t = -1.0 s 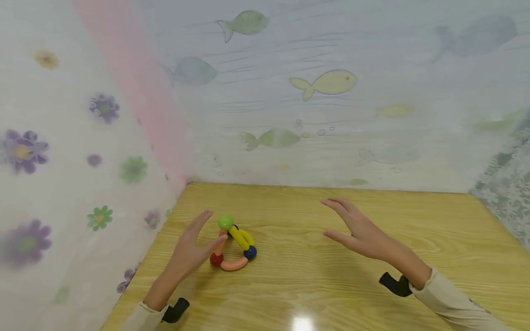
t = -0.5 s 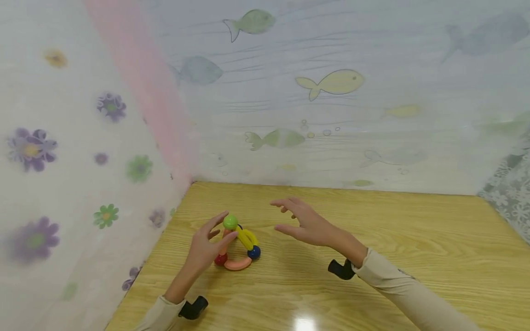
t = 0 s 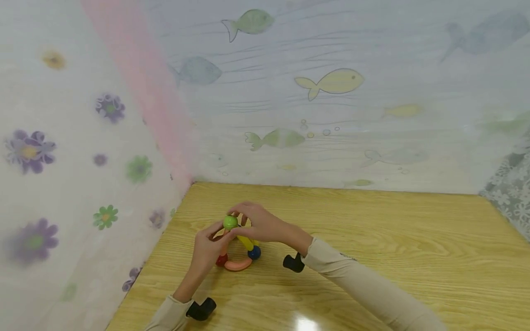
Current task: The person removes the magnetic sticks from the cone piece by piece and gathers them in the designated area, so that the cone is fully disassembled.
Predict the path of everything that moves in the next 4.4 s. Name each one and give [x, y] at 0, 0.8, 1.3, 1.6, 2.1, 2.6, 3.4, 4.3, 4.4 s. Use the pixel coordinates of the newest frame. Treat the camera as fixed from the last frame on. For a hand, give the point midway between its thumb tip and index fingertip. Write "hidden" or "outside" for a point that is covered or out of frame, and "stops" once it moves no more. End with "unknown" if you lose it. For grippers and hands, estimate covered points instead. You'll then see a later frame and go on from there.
green magnetic ball: [230, 222] [228, 221] [229, 221] [232, 220] [232, 218] [235, 222] [267, 206] [286, 202] [287, 203]
red magnetic ball: [222, 260] [222, 260] [221, 261] [219, 265] [224, 271] stops
right hand: [226, 224] [224, 228] [223, 227] [223, 225] [223, 222] [228, 218] [260, 207] [279, 204] [280, 205]

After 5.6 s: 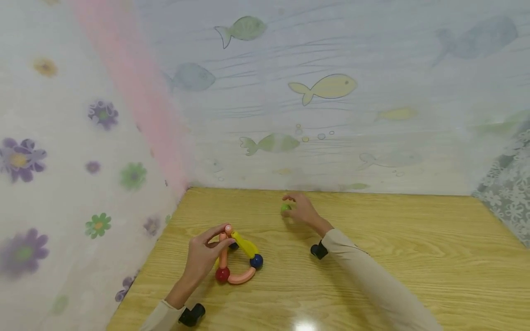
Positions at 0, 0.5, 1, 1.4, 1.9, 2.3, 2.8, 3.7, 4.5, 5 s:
straight orange magnetic stick: [229, 231] [229, 231] [229, 231] [229, 231] [230, 237] [234, 236] [239, 240] [251, 233] [273, 251] [277, 254]
straight yellow magnetic stick: [243, 246] [243, 246] [248, 244] [261, 239] [276, 261] [272, 278] [265, 302] [263, 308] [262, 315] [271, 312]
straight orange magnetic stick: [224, 253] [224, 252] [220, 253] [211, 260] [198, 267] [197, 272] [199, 261] [202, 254] [206, 253] [206, 256]
ring of curved magnetic sticks and blue balls: [238, 262] [238, 262] [238, 262] [238, 262] [236, 264] [236, 263] [237, 266] [243, 268] [246, 269] [249, 269]
left hand: [229, 233] [229, 232] [223, 236] [210, 247] [192, 263] [191, 270] [197, 260] [248, 250] [256, 249] [255, 251]
right hand: [279, 205] [239, 234] [239, 237] [252, 241] [275, 261] [273, 281] [262, 298] [247, 234] [276, 251] [279, 255]

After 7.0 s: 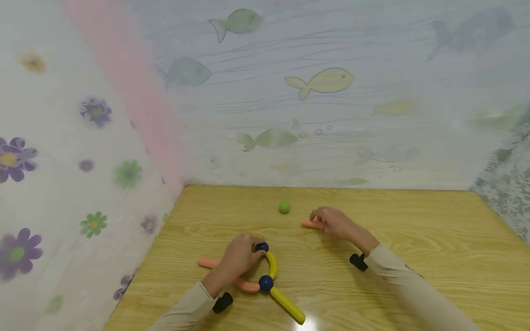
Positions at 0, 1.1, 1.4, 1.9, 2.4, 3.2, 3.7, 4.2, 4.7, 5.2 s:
straight orange magnetic stick: [313, 224] [313, 208] stops
straight yellow magnetic stick: [288, 305] [288, 305] [290, 296] [293, 278] [286, 271] [284, 265] [286, 267] [288, 265] [303, 252] [314, 230]
straight orange magnetic stick: [210, 263] [210, 263] [200, 271] [218, 292] [210, 320] [228, 324] [236, 326] [245, 326] stops
red magnetic ball: hidden hidden hidden [231, 285] [231, 299] [239, 304] [246, 304] [252, 303] stops
ring of curved magnetic sticks and blue balls: [256, 268] [256, 268] [253, 269] [248, 272] [243, 280] [247, 284] [249, 284] stops
left hand: [264, 247] [263, 246] [259, 246] [247, 250] [243, 261] [268, 269] [270, 267] [274, 267] [273, 268] [272, 271]
right hand: [315, 223] [312, 207] [311, 206] [298, 247] [288, 269] [282, 264] [285, 269] [289, 264] [303, 251] [311, 231]

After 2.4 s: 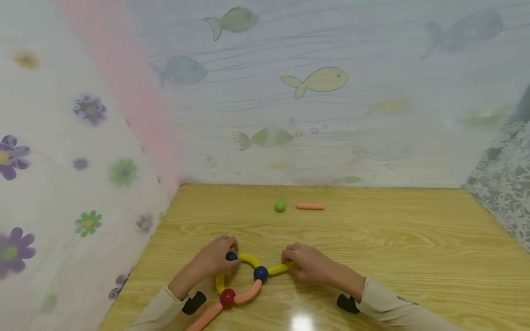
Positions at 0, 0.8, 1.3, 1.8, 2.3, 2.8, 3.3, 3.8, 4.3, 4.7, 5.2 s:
straight yellow magnetic stick: [282, 268] [280, 263] [282, 265] [285, 262] [300, 249] [310, 228] [306, 219] stops
straight orange magnetic stick: [206, 318] [225, 322] [233, 324] [242, 324] [245, 324] [245, 324] [245, 324] [261, 318] [284, 297] [285, 275] [283, 271]
red magnetic ball: [228, 297] [236, 302] [242, 302] [249, 301] [249, 303] [249, 303] [249, 303] [254, 294] [260, 281] [262, 273] [262, 274]
ring of curved magnetic sticks and blue balls: [239, 279] [243, 282] [246, 282] [249, 282] [249, 283] [247, 284] [246, 284] [240, 280] [239, 282] [243, 284] [245, 291]
left hand: [239, 259] [264, 267] [266, 265] [270, 265] [269, 266] [269, 269] [265, 265] [252, 256] [240, 257] [237, 262] [243, 275]
right hand: [285, 267] [279, 262] [282, 267] [285, 262] [299, 248] [307, 230] [303, 219] [306, 217] [293, 240] [281, 267] [279, 270]

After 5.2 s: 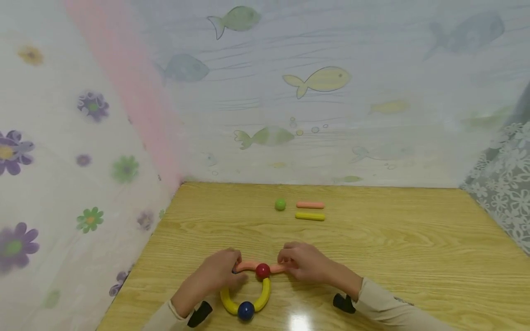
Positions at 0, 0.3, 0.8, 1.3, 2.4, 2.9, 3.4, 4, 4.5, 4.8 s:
straight orange magnetic stick: [283, 268] [283, 265] [284, 265] [311, 237] [311, 224] stops
red magnetic ball: [263, 271] [264, 268] [265, 267] [260, 265] [259, 263] [255, 259] [250, 257] [252, 260] [247, 257] [252, 253]
ring of curved magnetic sticks and blue balls: [246, 288] [248, 287] [250, 288] [247, 289] [249, 288] [250, 287] [255, 285] [260, 287] [266, 287] [269, 284]
left hand: [244, 272] [264, 269] [269, 269] [264, 267] [263, 264] [260, 260] [257, 260] [258, 264] [253, 262] [255, 256]
right hand: [279, 267] [281, 265] [283, 262] [307, 238] [303, 224] [303, 225] [293, 245] [265, 266] [278, 261] [280, 263]

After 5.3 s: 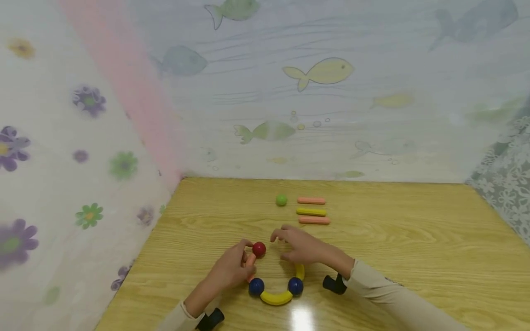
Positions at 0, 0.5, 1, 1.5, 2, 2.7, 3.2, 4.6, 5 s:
red magnetic ball: [259, 249] [270, 247] [276, 250] [287, 242] [283, 220] [280, 213] stops
ring of curved magnetic sticks and blue balls: [275, 281] [276, 281] [267, 281] [259, 280] stops
left hand: [253, 257] [257, 262] [253, 262] [250, 256] [247, 257] [246, 257] [247, 256] [248, 258] [241, 263]
right hand: [274, 252] [264, 251] [271, 254] [280, 245] [276, 222] [273, 215] [274, 214] [276, 214] [263, 241]

